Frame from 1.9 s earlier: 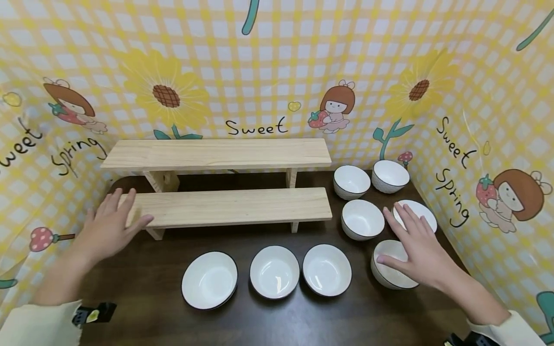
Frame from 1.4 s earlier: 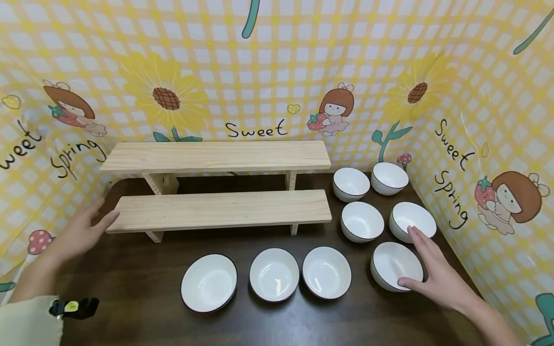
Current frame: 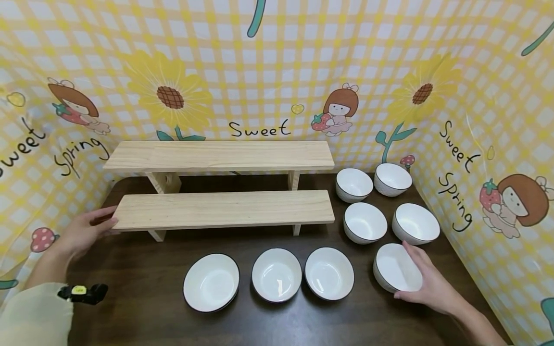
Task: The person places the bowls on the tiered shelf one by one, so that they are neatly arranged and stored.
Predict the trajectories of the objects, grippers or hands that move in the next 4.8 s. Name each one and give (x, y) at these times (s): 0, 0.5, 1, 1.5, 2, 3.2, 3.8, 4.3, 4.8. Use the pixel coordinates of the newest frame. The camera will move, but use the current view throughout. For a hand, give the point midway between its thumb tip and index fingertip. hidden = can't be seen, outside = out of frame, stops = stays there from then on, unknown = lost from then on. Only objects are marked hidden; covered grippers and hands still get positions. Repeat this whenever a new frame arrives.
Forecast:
white bowl with dark rim: (397, 268) (398, 268) (396, 252) (378, 223) (346, 204) (246, 159) (198, 147) (177, 149) (175, 150)
right hand: (387, 266) (385, 264) (384, 249) (367, 221) (338, 201) (241, 154) (194, 142) (172, 144) (169, 147)

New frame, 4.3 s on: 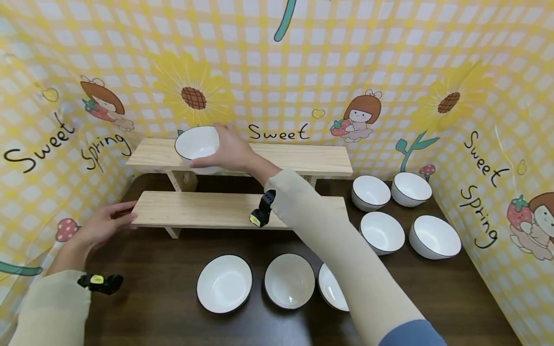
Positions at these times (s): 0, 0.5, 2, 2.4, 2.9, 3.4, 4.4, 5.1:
white bowl with dark rim: (199, 149) (196, 150) (179, 142) stops
right hand: (193, 144) (190, 146) (181, 135) (184, 134) (201, 155) (239, 188) (327, 240) (358, 275)

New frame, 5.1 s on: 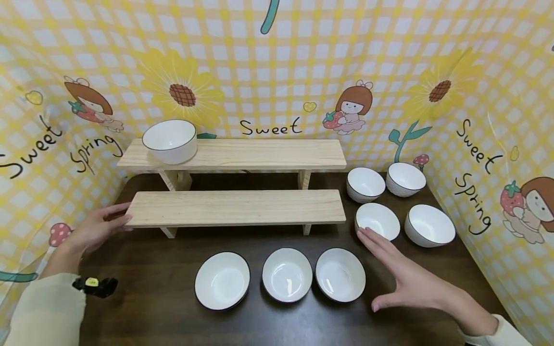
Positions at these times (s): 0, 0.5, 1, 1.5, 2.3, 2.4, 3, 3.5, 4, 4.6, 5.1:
white bowl with dark rim: (340, 275) (340, 275) (340, 275) (339, 276) (337, 278) (337, 278) (345, 270) (348, 250) (338, 223) (324, 195) (303, 176)
right hand: (353, 268) (345, 274) (335, 274) (331, 273) (329, 274) (330, 274) (337, 265) (340, 245) (332, 218) (318, 191) (297, 172)

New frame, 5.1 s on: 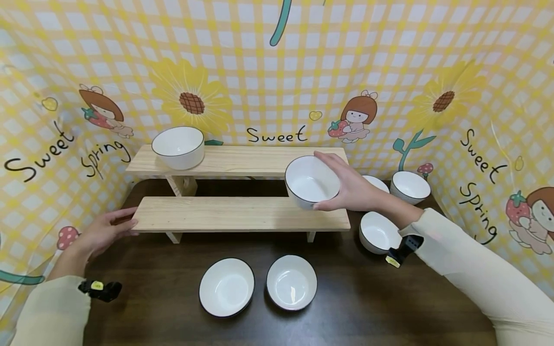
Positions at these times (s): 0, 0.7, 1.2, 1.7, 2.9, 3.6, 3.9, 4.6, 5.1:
white bowl with dark rim: (313, 182) (282, 165) (265, 157) (247, 153) (230, 151) stops
right hand: (303, 178) (274, 160) (258, 152) (241, 149) (223, 145) (222, 141) (220, 141) (220, 140) (220, 149)

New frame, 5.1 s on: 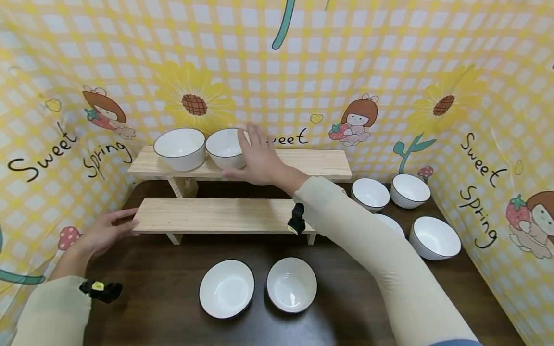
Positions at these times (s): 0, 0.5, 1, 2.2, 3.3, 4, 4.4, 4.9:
right hand: (222, 150) (229, 180) (248, 219) (296, 263) (287, 281) (281, 283) stops

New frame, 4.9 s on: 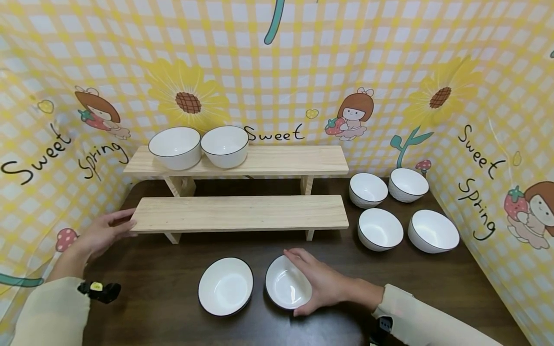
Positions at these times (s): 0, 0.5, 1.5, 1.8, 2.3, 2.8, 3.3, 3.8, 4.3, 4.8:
white bowl with dark rim: (290, 282) (291, 280) (297, 256) (298, 245) (296, 222) (292, 201) (286, 175) (280, 160) (276, 151) (276, 150)
right hand: (279, 279) (281, 278) (287, 253) (288, 242) (287, 219) (283, 198) (278, 173) (271, 155) (268, 146) (266, 144)

